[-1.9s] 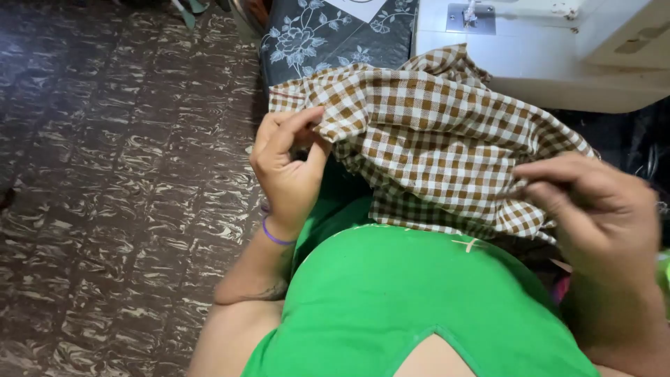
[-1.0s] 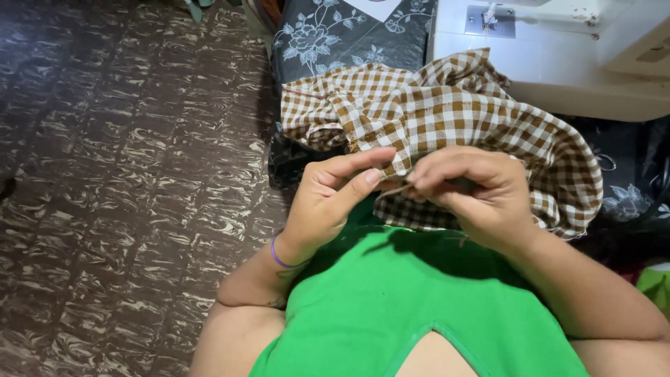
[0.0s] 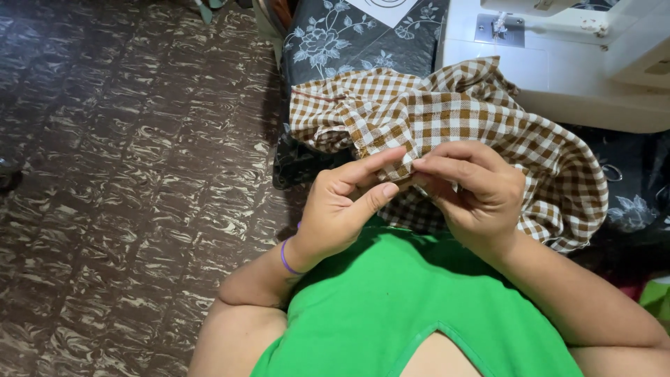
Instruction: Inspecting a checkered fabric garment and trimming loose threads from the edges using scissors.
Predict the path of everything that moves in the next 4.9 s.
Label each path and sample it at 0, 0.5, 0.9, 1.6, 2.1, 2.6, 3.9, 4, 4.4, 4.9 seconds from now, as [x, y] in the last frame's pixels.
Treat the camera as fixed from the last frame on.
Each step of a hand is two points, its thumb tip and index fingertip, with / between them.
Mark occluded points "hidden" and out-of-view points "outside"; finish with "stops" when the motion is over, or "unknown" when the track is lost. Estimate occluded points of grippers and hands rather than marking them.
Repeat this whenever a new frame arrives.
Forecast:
brown and white checkered garment: [450, 124] [451, 125] [448, 125] [388, 117] [389, 117] [427, 123] [423, 128] [421, 130] [418, 138] [428, 141]
brown ribbon strip: [406, 182] [406, 181] [406, 176] [361, 169] [367, 161] [375, 171] [362, 172] [362, 168] [369, 159] [388, 150]
left hand: [395, 189]/[403, 152] [397, 200]/[396, 150] [372, 175]/[377, 152] [361, 183]/[366, 140] [362, 176]/[369, 150] [357, 180]/[355, 135] [350, 177]/[358, 146] [340, 171]/[348, 140] [318, 155]/[327, 119] [313, 146]/[317, 113]
right hand: [419, 177]/[418, 163] [418, 170]/[414, 166] [432, 176]/[431, 165] [378, 163]/[410, 138] [366, 166]/[398, 156] [393, 166]/[383, 157] [386, 171]/[370, 153] [393, 163]/[379, 152] [427, 157]/[418, 153] [466, 145]/[457, 141]

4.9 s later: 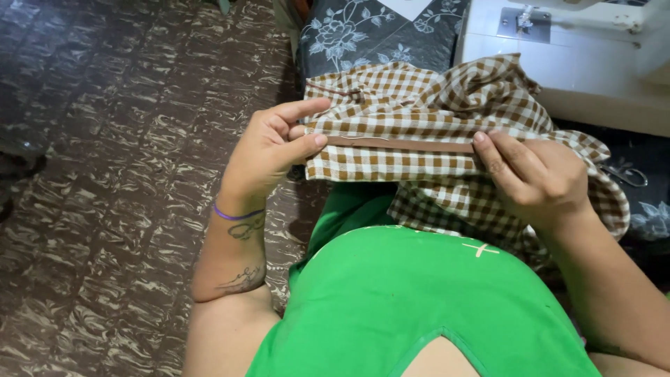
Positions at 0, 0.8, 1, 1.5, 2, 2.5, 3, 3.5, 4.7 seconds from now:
brown and white checkered garment: [445, 136] [459, 148] [460, 150] [453, 144] [460, 145] [450, 164] [434, 164] [412, 166] [443, 163]
brown ribbon strip: [403, 145] [417, 138] [421, 134] [414, 104] [428, 102] [428, 115] [419, 93] [403, 91] [502, 111]
left hand: [326, 138]/[331, 105] [321, 125]/[318, 85] [317, 116]/[304, 93] [319, 50]/[296, 32] [335, 49]/[328, 42] [375, 94]/[386, 82] [374, 123]/[380, 79] [377, 97]/[379, 83] [398, 126]/[390, 102]
right hand: [484, 142]/[475, 138] [525, 148]/[511, 141] [536, 143]/[523, 138] [525, 163]/[508, 150] [519, 175]/[512, 150] [430, 136]/[442, 114] [421, 105]/[424, 92] [418, 124]/[411, 95] [448, 133]/[449, 121]

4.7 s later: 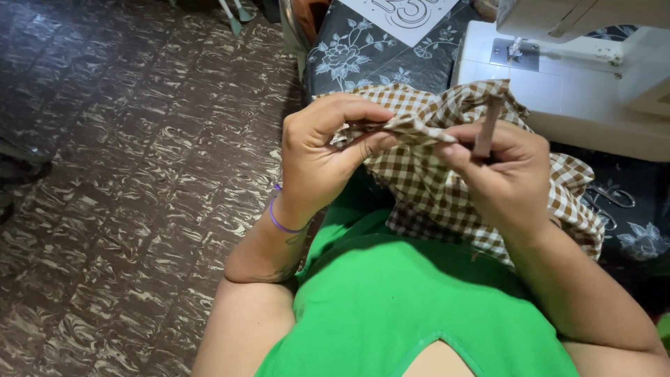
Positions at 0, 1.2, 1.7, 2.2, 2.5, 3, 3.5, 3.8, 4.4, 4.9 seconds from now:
brown and white checkered garment: [434, 173] [498, 152] [478, 144] [468, 145] [465, 145] [470, 145] [476, 148] stops
brown ribbon strip: [488, 128] [607, 185] [521, 204] [506, 215] [516, 217] [523, 216] [530, 206] [525, 210] stops
left hand: [394, 137]/[387, 116] [511, 215]/[508, 214] [519, 227]/[506, 227] [507, 225]/[511, 208] [504, 218]/[508, 215] [512, 221]/[521, 209] [499, 210]/[511, 205] [502, 219]/[512, 213] [514, 198]/[515, 210] [519, 220]/[520, 215]
right hand: [440, 146]/[441, 136] [606, 191]/[573, 191] [536, 214]/[521, 216] [526, 236]/[511, 223] [526, 233]/[507, 212] [522, 222]/[518, 212] [531, 213]/[527, 200] [532, 211]/[531, 203] [534, 213]/[535, 207] [534, 214]/[535, 208]

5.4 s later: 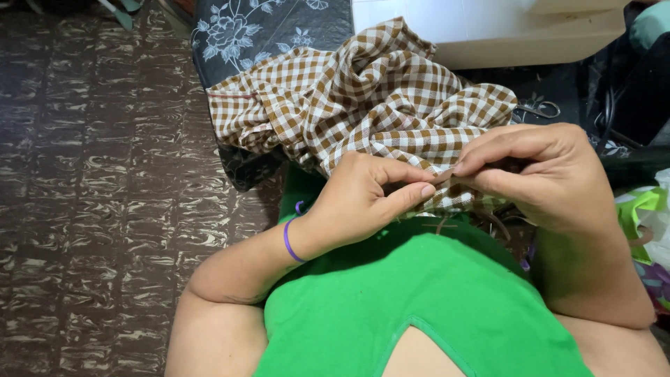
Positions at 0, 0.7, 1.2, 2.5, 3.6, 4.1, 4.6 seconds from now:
brown and white checkered garment: [377, 117] [378, 118] [378, 117] [393, 120] [383, 96] [383, 117] [477, 121]
brown ribbon strip: [444, 177] [438, 185] [440, 182] [450, 194] [498, 223] hidden hidden
left hand: [432, 190]/[438, 183] [427, 193]/[433, 187] [420, 191]/[422, 193] [421, 215]/[424, 196] [438, 164]/[477, 144] [440, 173]/[456, 162] outside
right hand: [463, 175]/[460, 168] [452, 190]/[443, 171] [458, 182]/[457, 173] [480, 197]/[478, 184] [504, 198]/[501, 188] [660, 280]/[622, 256] unknown

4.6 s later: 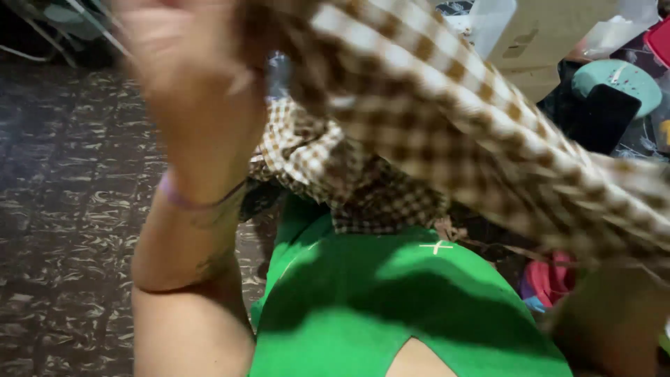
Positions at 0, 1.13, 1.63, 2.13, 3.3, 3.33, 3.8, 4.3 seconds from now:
brown and white checkered garment: [419, 131] [399, 172] [383, 155] [362, 135] [385, 197] [384, 197] [422, 190] [460, 204]
brown ribbon strip: hidden [493, 251] hidden hidden [533, 98] [519, 111] [591, 110] hidden
left hand: outside/[237, 30] [329, 175]/[320, 166] [289, 132]/[292, 109] [124, 52]/[118, 41] [442, 134]/[428, 145] [443, 135]/[431, 146] [396, 208]/[375, 192] [314, 219]/[319, 216]

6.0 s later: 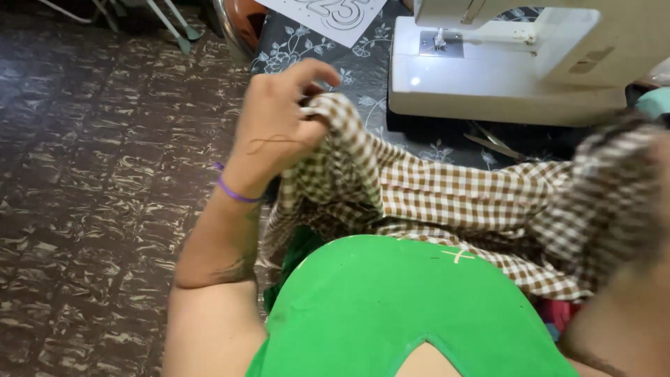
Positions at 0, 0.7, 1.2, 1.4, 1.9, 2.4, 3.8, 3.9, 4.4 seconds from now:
brown and white checkered garment: [450, 199] [456, 194] [444, 183] [434, 184] [399, 191] [388, 188] [388, 188] [389, 187] [401, 183]
brown ribbon strip: hidden hidden hidden [500, 147] [374, 160] [380, 149] [368, 159] [367, 156] [383, 158]
left hand: [313, 115]/[339, 88] [355, 127]/[367, 124] [370, 121]/[376, 126] [372, 125]/[381, 124] [370, 139]/[380, 125] [369, 145]/[371, 130] [361, 155]/[362, 136] [356, 148]/[357, 128] [345, 142]/[349, 123]

